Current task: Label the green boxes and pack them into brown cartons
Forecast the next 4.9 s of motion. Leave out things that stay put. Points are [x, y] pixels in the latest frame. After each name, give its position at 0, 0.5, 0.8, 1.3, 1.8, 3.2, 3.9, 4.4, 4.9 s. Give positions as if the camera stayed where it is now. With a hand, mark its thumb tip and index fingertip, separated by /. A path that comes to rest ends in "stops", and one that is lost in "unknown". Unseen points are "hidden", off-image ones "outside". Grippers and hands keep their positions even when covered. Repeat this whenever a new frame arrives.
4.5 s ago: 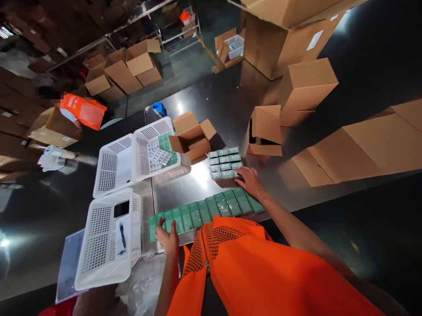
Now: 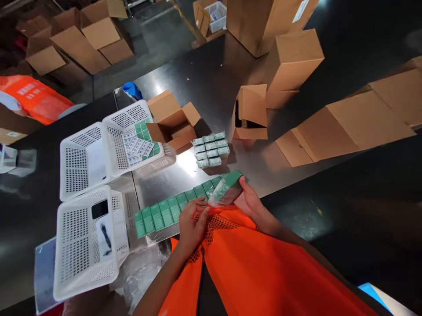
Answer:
green box: [226, 187] [199, 183] [162, 184] [161, 188] stops
green box: [203, 163] [203, 163] [203, 163] [191, 161] [195, 171] [180, 155] stops
green box: [215, 162] [215, 162] [215, 162] [215, 162] [215, 162] [214, 163] [188, 185] [172, 187] [163, 188]
clear plastic wrappers: [212, 198] [190, 202] [161, 224] [139, 239] [160, 220] [196, 198] [187, 202] [181, 217] [174, 214]
left hand: [207, 207]/[207, 214] [185, 203]/[186, 202] [152, 232]/[154, 223] [136, 238]/[139, 228] [162, 193]/[172, 196] [199, 176]/[204, 181] [179, 172]/[189, 174] [177, 197]/[182, 190] [169, 201]/[176, 196]
right hand: [240, 176]/[224, 180] [192, 182]/[195, 177] [152, 175]/[160, 175] [174, 170]/[176, 156] [198, 184]/[190, 176] [214, 167]/[211, 168] [192, 197]/[189, 193] [176, 215]/[167, 206] [175, 215]/[167, 208]

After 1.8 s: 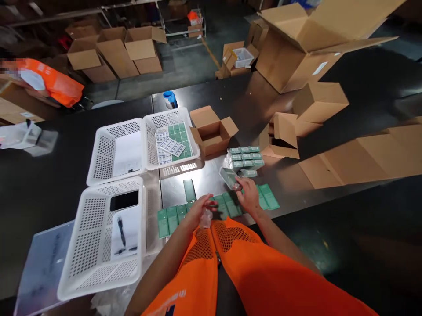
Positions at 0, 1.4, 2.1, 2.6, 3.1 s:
green box: [229, 178] [211, 161] stops
green box: [249, 174] [246, 174] [226, 189] [223, 186] [215, 186]
clear plastic wrappers: [206, 218] [227, 204] [224, 206] [236, 215] [229, 212]
left hand: [212, 191]/[215, 197] [231, 183]/[235, 189] [218, 175]/[227, 179] [232, 196]/[231, 192] [227, 197]/[226, 196]
right hand: [236, 189]/[229, 181] [248, 176]/[244, 178] [235, 200]/[233, 196] [231, 213]/[225, 202] [228, 213]/[225, 203]

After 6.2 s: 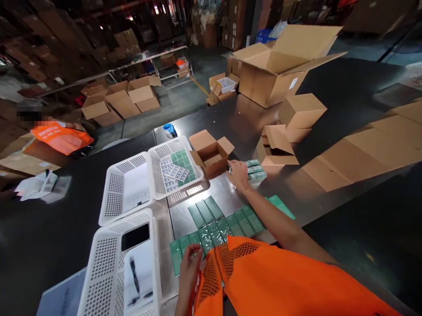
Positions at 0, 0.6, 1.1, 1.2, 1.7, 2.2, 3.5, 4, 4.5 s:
green box: [233, 169] [214, 180] [197, 191] [190, 201] [194, 215] [219, 203] stops
green box: [244, 181] [244, 181] [244, 181] [244, 181] [244, 181] [244, 181] [239, 188] [208, 207] [235, 219]
clear plastic wrappers: [196, 259] [199, 238] [195, 257] [194, 245] [220, 223] [214, 258] [211, 245] [211, 222] [236, 238]
left hand: [202, 247]/[200, 249] [206, 224]/[203, 224] [194, 231]/[195, 230] [188, 224]/[191, 219] [215, 218]/[207, 210] [211, 243]/[210, 260] [216, 229]/[210, 230] [206, 204]/[207, 203] [237, 236]/[234, 230]
right hand: [226, 172]/[226, 164] [212, 179]/[214, 173] [201, 184]/[201, 177] [204, 194]/[203, 182] [213, 209]/[210, 193] [214, 186]/[216, 185] [234, 187]/[236, 183] [220, 216]/[218, 199] [232, 199]/[229, 201]

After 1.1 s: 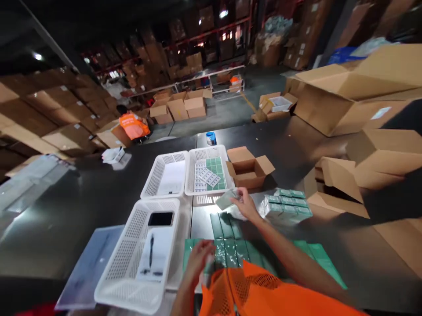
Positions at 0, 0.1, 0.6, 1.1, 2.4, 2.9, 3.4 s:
green box: [228, 199] [218, 206] [229, 214] [248, 220] [252, 219] stops
green box: [276, 208] [276, 208] [276, 208] [276, 208] [272, 214] [236, 216] [259, 243]
clear plastic wrappers: [208, 262] [211, 249] [242, 241] [227, 273] [228, 260] [233, 236] [255, 268]
left hand: [214, 237]/[214, 238] [211, 227]/[213, 225] [239, 233]/[232, 223] [228, 257]/[222, 273] [237, 245]/[229, 244] [233, 215]/[233, 216] [258, 266]/[255, 258]
right hand: [230, 196]/[232, 189] [232, 207]/[233, 195] [239, 224]/[238, 207] [242, 204]/[244, 203] [265, 213]/[268, 209] [244, 234]/[245, 217] [261, 223]/[257, 225]

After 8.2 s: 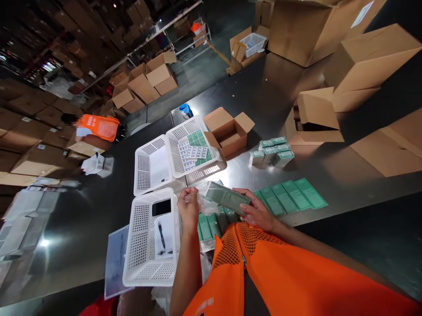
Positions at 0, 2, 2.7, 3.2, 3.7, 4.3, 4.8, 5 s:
green box: [226, 197] [225, 196] [238, 204] [212, 189] [224, 188] stops
green box: [257, 155] [257, 155] [257, 155] [257, 155] [257, 155] [255, 158] [215, 201] [216, 198]
clear plastic wrappers: [199, 198] [229, 224] [238, 238] [225, 216] [230, 236] [221, 232] [207, 211] [221, 218]
left hand: [194, 188]/[194, 194] [226, 193]/[225, 190] [245, 215]/[242, 207] [218, 204]/[215, 204] [231, 241]/[227, 233] [226, 233]/[223, 226] [204, 194]/[206, 188] [217, 200]/[217, 194]
right hand: [239, 203]/[233, 192] [234, 215]/[234, 195] [241, 198]/[240, 192] [217, 179]/[219, 180] [224, 176]/[226, 174] [252, 160]/[248, 155] [223, 211]/[221, 188] [225, 214]/[226, 197]

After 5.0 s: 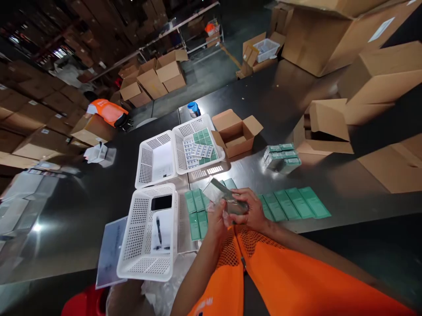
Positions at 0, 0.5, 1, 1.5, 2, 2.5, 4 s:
green box: [225, 196] [230, 194] [250, 177] [242, 186] stops
green box: [276, 156] [276, 156] [276, 156] [273, 156] [243, 172] [228, 204] [256, 184]
clear plastic wrappers: [226, 217] [241, 213] [237, 225] [222, 237] [222, 218] [223, 223] [232, 229]
left hand: [223, 198]/[223, 192] [243, 212]/[237, 202] [243, 233]/[243, 226] [226, 226]/[221, 242] [224, 201]/[225, 197] [224, 201]/[225, 198] [231, 215]/[233, 218]
right hand: [230, 213]/[233, 196] [244, 206]/[245, 192] [247, 160]/[248, 162] [264, 159]/[264, 154] [252, 176]/[257, 161] [234, 213]/[233, 206] [255, 177]/[256, 179]

